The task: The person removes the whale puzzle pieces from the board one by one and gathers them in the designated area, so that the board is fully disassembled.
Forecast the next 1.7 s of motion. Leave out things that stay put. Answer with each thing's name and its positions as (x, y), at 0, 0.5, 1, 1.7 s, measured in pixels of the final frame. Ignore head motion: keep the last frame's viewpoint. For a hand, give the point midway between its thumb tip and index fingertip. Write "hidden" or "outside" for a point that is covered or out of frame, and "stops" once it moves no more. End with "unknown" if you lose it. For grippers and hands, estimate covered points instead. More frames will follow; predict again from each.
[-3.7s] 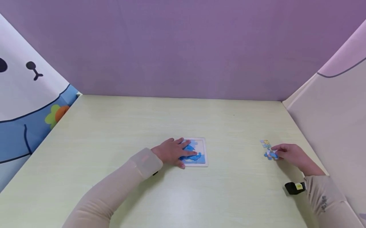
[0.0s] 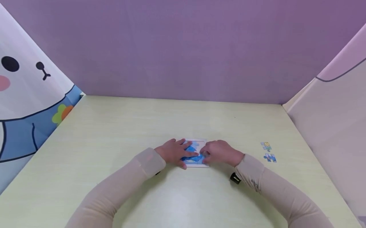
blue corner puzzle piece: (200, 160) (201, 159) (201, 157) (211, 156)
right hand: (201, 158) (200, 159) (200, 157) (209, 151)

